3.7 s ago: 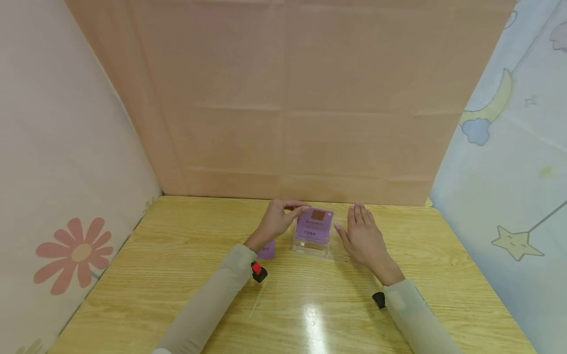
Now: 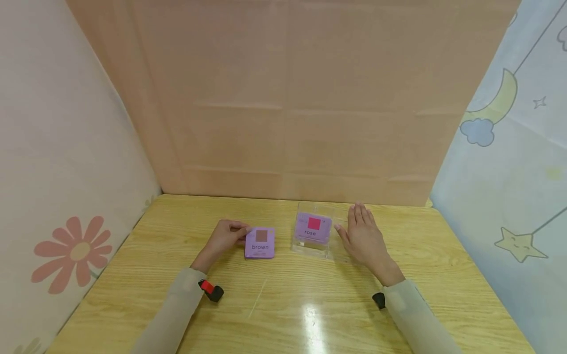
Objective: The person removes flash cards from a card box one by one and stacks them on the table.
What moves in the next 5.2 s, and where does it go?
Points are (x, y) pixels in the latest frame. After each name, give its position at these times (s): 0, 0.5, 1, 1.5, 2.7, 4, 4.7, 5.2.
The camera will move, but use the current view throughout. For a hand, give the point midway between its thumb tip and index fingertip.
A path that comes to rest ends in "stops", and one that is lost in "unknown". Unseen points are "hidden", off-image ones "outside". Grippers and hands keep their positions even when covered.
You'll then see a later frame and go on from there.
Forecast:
left hand: (253, 231) (252, 232) (251, 232) (252, 233) (252, 234) (253, 228) (265, 224) (272, 221)

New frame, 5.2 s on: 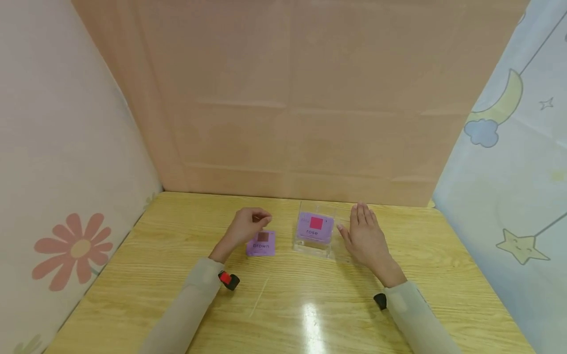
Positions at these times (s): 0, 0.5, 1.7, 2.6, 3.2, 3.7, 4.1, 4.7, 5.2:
left hand: (274, 220) (281, 218) (301, 213) (315, 216) (317, 218) stops

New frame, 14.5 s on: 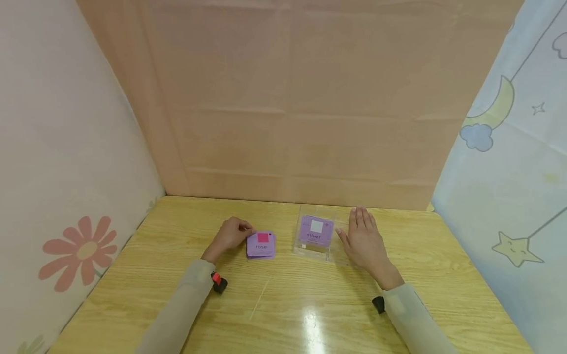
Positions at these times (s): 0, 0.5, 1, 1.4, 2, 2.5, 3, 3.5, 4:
left hand: (257, 233) (258, 233) (257, 234) (258, 232) (268, 222) (283, 216) (293, 214) (298, 216) (302, 215)

